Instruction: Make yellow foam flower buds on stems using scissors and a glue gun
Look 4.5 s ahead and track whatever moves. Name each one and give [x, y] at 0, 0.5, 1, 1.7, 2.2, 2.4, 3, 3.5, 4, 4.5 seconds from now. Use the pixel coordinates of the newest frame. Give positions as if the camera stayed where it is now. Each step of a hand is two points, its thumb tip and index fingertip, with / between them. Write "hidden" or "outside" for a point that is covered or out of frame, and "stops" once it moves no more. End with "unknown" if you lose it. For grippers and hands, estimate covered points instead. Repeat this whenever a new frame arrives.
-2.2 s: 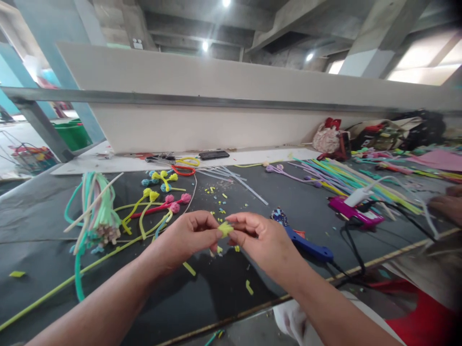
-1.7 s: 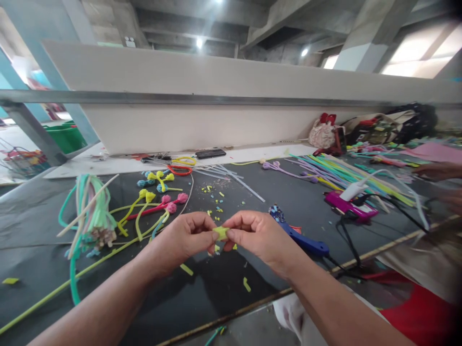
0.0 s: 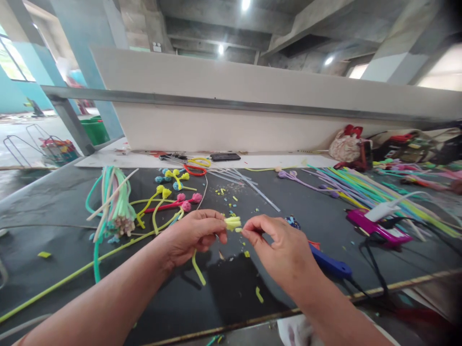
yellow foam flower bud on stem: [231, 223] [233, 227] [233, 230] [237, 230] [238, 232] [238, 229] [236, 233] [237, 230] [237, 231] [237, 224]
left hand: [230, 224]/[228, 228] [233, 226]/[229, 234] [236, 234]/[231, 239] [236, 233]/[231, 241] [237, 234]/[235, 243] [236, 233]/[233, 243] [237, 224]/[231, 235] [240, 234]/[237, 228] [240, 231]/[236, 234] [235, 221]/[225, 224]
right hand: [246, 230]/[246, 234] [246, 231]/[241, 237] [242, 234]/[237, 243] [241, 230]/[238, 219] [238, 232]/[237, 229] [237, 232]/[237, 223] [237, 228]/[239, 228] [238, 227]/[241, 226] [237, 225]/[241, 227] [235, 231]/[238, 215]

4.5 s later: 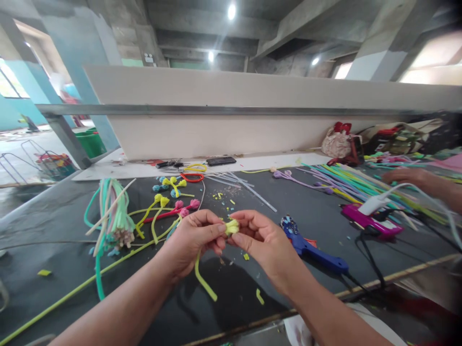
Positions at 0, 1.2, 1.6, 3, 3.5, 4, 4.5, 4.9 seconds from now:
yellow foam flower bud on stem: [231, 228] [234, 231] [229, 228] [219, 223] [231, 234] [233, 238] [230, 236] [229, 238]
blue hot glue gun: [312, 250] [312, 250] [312, 250] hidden [303, 262] [297, 261] [304, 261] [298, 261]
left hand: [229, 225]/[220, 229] [235, 231]/[233, 235] [226, 225]/[221, 228] [221, 220]/[214, 221] [228, 234]/[223, 230] [231, 238]/[226, 234] [226, 233]/[220, 232] [228, 234]/[222, 234]
right hand: [230, 234]/[232, 219] [237, 232]/[235, 235] [242, 230]/[241, 211] unknown

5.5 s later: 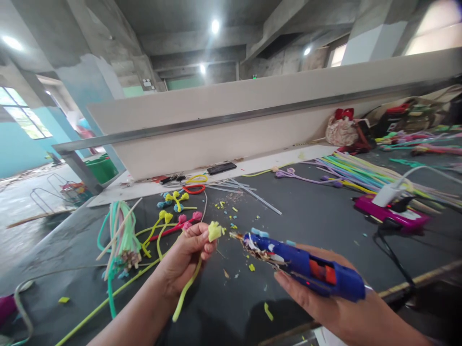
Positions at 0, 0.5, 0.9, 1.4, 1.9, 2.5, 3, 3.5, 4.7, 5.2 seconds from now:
yellow foam flower bud on stem: [214, 232] [216, 234] [221, 230] [226, 246] [233, 255] [236, 254] [209, 225] [213, 228] [215, 230] [215, 232]
blue hot glue gun: [305, 265] [277, 268] [269, 261] [279, 232] [263, 242] [259, 245] [276, 259] hidden [268, 258] [269, 256]
left hand: [214, 237]/[209, 235] [215, 237]/[209, 235] [218, 233]/[213, 233] [224, 247]/[218, 244] [228, 257]/[225, 254] [234, 258]/[229, 260] [211, 232]/[207, 235] [214, 235]/[209, 241] [215, 236]/[215, 238] [216, 238]/[215, 240]
right hand: [281, 275]/[289, 290] [271, 278]/[269, 280] [264, 267]/[263, 270] [260, 242]/[257, 240] [237, 258]/[238, 242] [241, 256]/[242, 243] [254, 272]/[257, 259] unknown

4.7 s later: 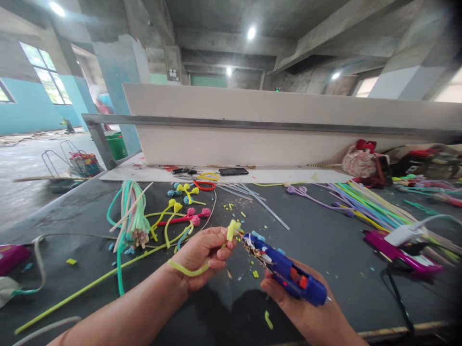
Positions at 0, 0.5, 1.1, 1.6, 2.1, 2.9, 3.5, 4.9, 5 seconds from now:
yellow foam flower bud on stem: [232, 231] [232, 232] [233, 234] [232, 236] [241, 246] [241, 246] [239, 246] [242, 253] [243, 253]
blue hot glue gun: [284, 269] [285, 268] [282, 266] [288, 246] [317, 272] stops
left hand: [231, 236]/[231, 238] [231, 238]/[232, 239] [232, 241]/[230, 242] [233, 241]/[229, 243] [239, 249]/[235, 252] [239, 249]/[240, 255] [240, 251]/[239, 254] [244, 256]/[242, 264] [246, 253]/[239, 262]
right hand: [261, 278]/[268, 278] [264, 276]/[269, 275] [263, 276]/[268, 277] [293, 262]/[296, 249] [284, 255]/[276, 256] [249, 250]/[244, 256] [248, 248]/[245, 252] [245, 259]/[243, 267] [250, 254]/[248, 261]

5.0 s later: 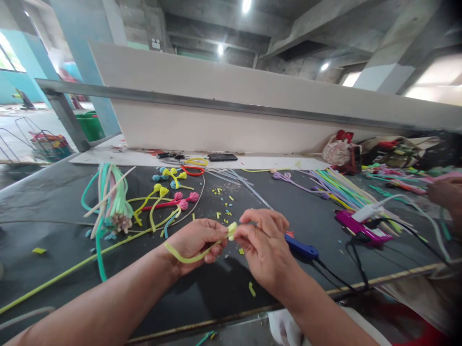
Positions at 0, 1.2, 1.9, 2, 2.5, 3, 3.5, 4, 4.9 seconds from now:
yellow foam flower bud on stem: [231, 232] [231, 230] [232, 236] [232, 236] [239, 235] [257, 241] [248, 239] [248, 246] [249, 255]
left hand: [234, 232]/[227, 240] [236, 231]/[227, 242] [241, 244]/[231, 244] [241, 238]/[229, 245] [245, 231]/[235, 239] [265, 247]/[244, 244] [249, 243]/[239, 242] [251, 247]/[242, 248] [248, 241]/[249, 264]
right hand: [238, 232]/[236, 239] [243, 228]/[242, 224] [240, 234]/[236, 233] [239, 235]/[236, 233] [246, 236]/[246, 238] [260, 246]/[253, 228] [252, 245]/[245, 227] [249, 245]/[251, 245] [257, 251]/[256, 253]

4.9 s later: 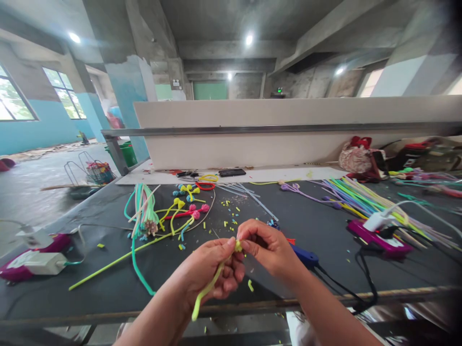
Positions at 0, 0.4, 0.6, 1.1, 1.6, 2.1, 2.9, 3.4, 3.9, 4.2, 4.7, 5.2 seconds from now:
yellow foam flower bud on stem: [237, 246] [237, 251] [233, 256] [235, 262] [228, 257] [228, 260] [228, 257] [231, 244] [244, 225] [248, 217] [246, 223] [237, 223]
left hand: [236, 236]/[239, 255] [236, 249]/[230, 263] [231, 255]/[227, 268] [234, 263]/[226, 271] [225, 257]/[223, 259] [227, 260]/[224, 261] [230, 264]/[230, 262] [231, 243]/[227, 248] [184, 314]/[201, 272] [255, 305]/[265, 265] [246, 230]/[249, 220] [232, 226]/[233, 236]
right hand: [240, 241]/[241, 244] [240, 257]/[237, 243] [238, 265]/[232, 250] [237, 265]/[229, 267] [228, 260]/[230, 248] [228, 257]/[231, 260] [230, 253]/[234, 255] [226, 247]/[228, 242] [258, 219]/[260, 216] [261, 214]/[264, 211] [247, 221]/[251, 221] [235, 228]/[236, 219]

